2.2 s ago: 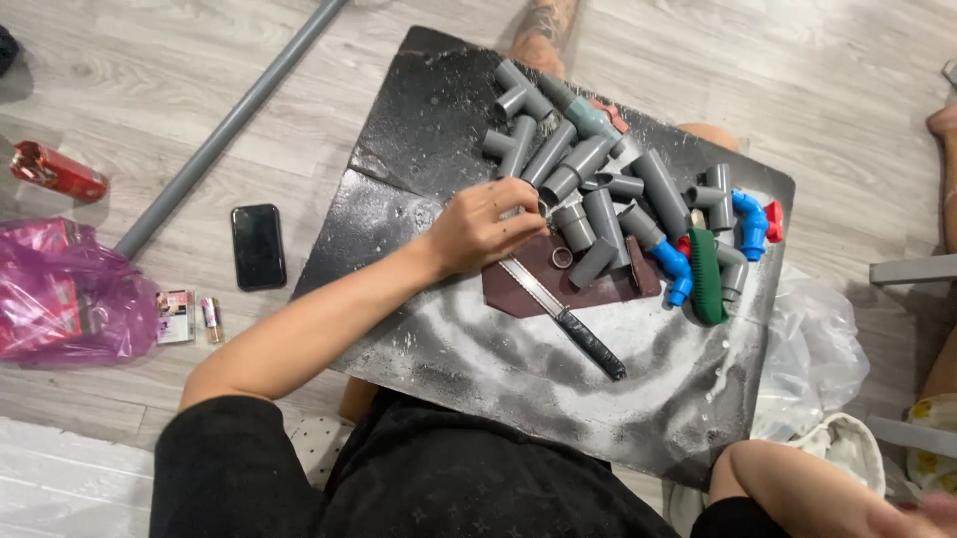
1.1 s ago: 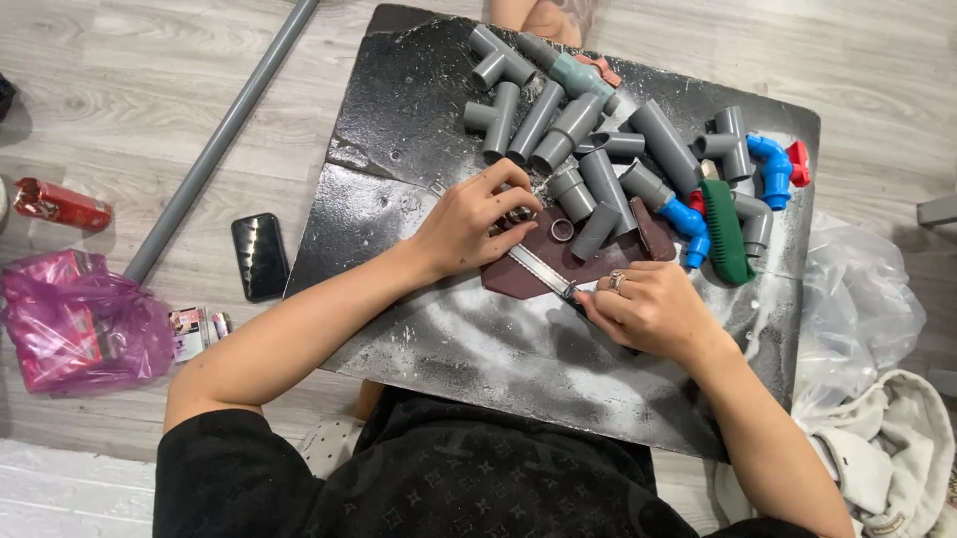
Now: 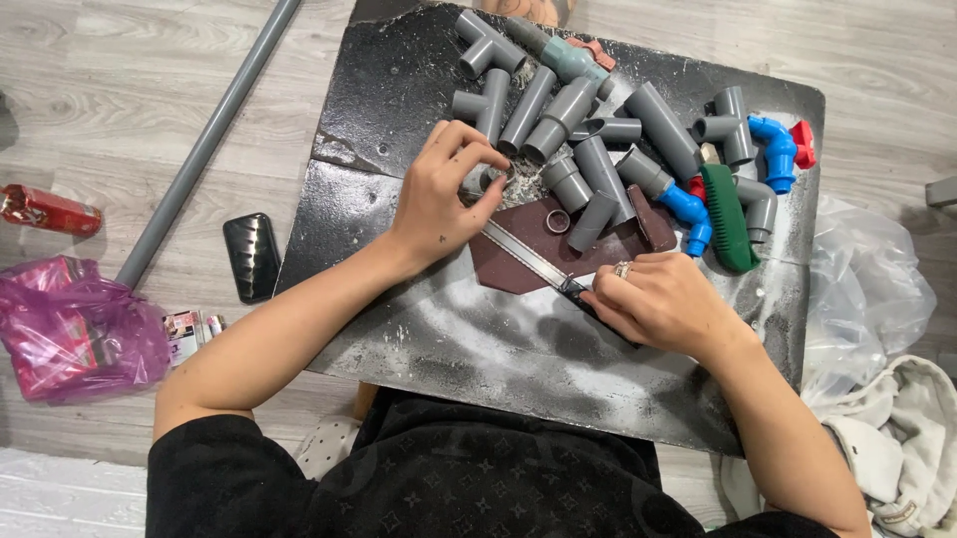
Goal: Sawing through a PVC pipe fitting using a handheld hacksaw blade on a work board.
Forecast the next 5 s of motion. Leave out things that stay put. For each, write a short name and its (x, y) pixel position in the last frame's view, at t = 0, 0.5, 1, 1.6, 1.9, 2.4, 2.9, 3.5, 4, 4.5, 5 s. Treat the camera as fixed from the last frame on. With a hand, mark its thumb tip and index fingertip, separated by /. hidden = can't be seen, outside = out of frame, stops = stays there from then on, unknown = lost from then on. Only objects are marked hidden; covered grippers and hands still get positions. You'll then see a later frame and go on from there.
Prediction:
hacksaw blade with black handle: (556, 278) (559, 278) (559, 279) (558, 280) (557, 283) (569, 261) (560, 233) (553, 255) stops
short straight gray PVC pipe: (526, 111) (526, 111) (520, 126) (518, 133) (510, 145) (493, 194) (490, 237) stops
small gray PVC ring fitting: (484, 178) hidden hidden hidden (514, 177) stops
left hand: (500, 176)/(502, 169) (519, 181)/(529, 143) (530, 196)/(518, 160) (516, 183)/(517, 158) (519, 183)/(510, 171) (492, 214)/(494, 210) (496, 244)/(492, 220) (502, 240)/(486, 217) stops
right hand: (589, 286)/(621, 303) (571, 307)/(621, 316) (581, 295)/(609, 303) (581, 301)/(615, 305) (576, 305)/(602, 299) (600, 300)/(584, 271) (589, 285)/(590, 270) (588, 297)/(591, 297) (593, 291)/(598, 299) (590, 297)/(598, 304) (588, 299)/(597, 309)

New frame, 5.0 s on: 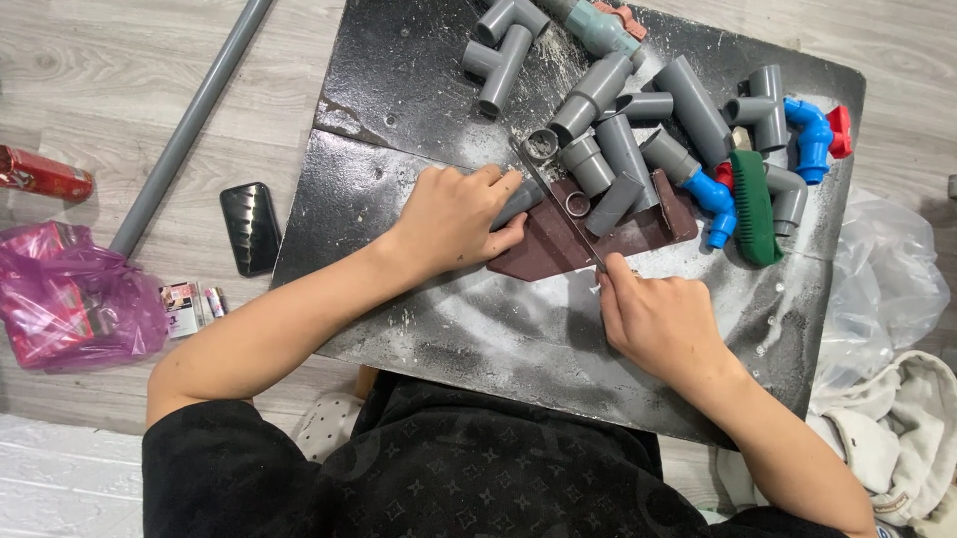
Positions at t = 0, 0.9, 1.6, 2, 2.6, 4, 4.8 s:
short straight gray PVC pipe: (505, 208) (507, 203) (507, 201) (518, 222) (507, 199) (507, 210) (512, 218)
left hand: (523, 211)/(503, 187) (522, 210)/(501, 194) (523, 213)/(503, 197) stops

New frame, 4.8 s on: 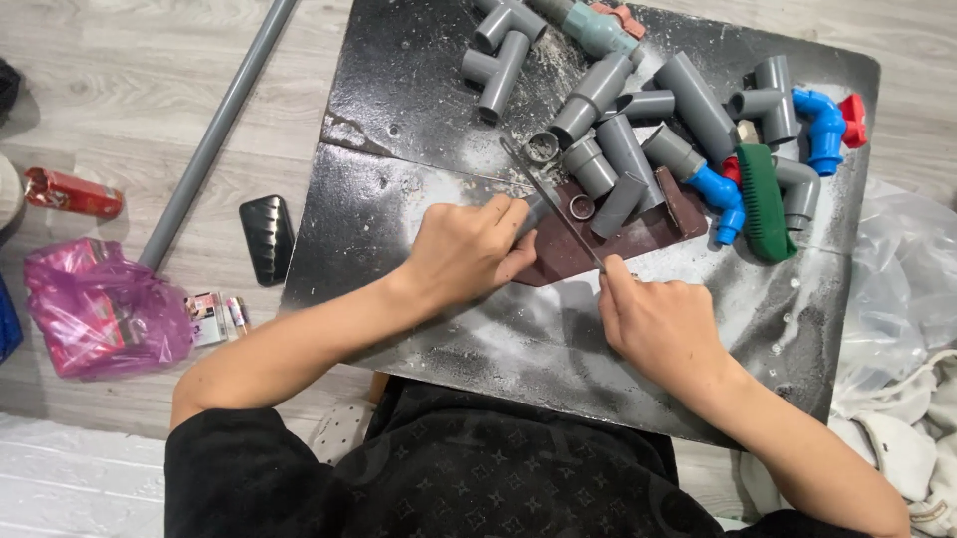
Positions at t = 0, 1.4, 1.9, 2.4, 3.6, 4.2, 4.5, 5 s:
hacksaw blade with black handle: (574, 226) (578, 226) (574, 221) (579, 222) (587, 202) stops
short straight gray PVC pipe: (517, 224) (509, 211) (500, 197) (501, 192) (512, 190) (523, 200) (528, 200) (513, 187)
left hand: (531, 223)/(509, 210) (525, 213)/(501, 204) (520, 203)/(494, 195) (521, 204)/(498, 191) (541, 199)/(517, 183) (542, 199)/(519, 181) (544, 203)/(520, 187) (537, 192)/(513, 177)
right hand: (612, 282)/(623, 294) (612, 279)/(623, 291) (607, 279)/(621, 289) (611, 277)/(626, 288) (622, 259)/(633, 271) stops

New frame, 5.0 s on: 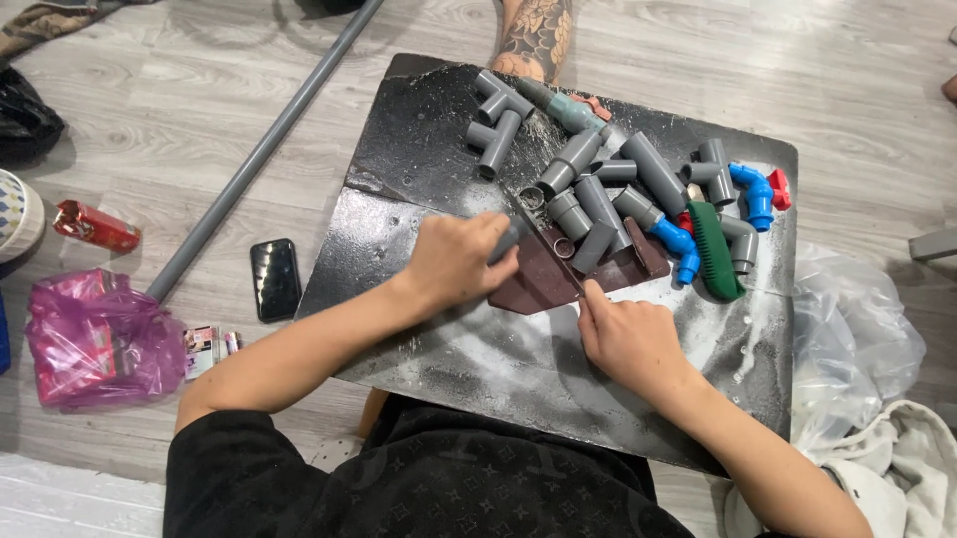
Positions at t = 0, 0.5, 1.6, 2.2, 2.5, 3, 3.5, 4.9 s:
short straight gray PVC pipe: (498, 247) (502, 247) (506, 250) (512, 260) (514, 266) (499, 245) (507, 257) (505, 251)

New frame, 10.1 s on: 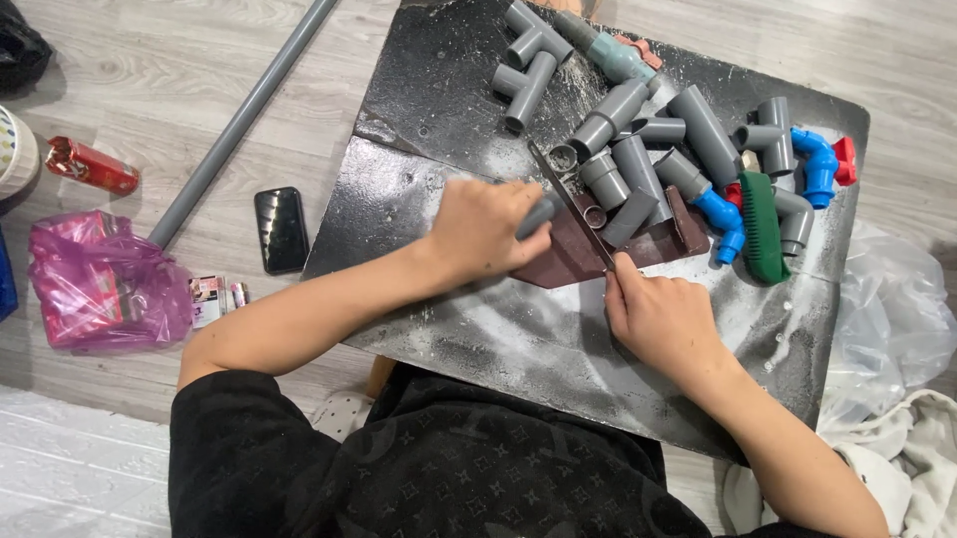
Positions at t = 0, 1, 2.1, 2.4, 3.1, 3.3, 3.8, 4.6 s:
short straight gray PVC pipe: (528, 218) (535, 227) (522, 208) (531, 226) (525, 223) (534, 235) stops

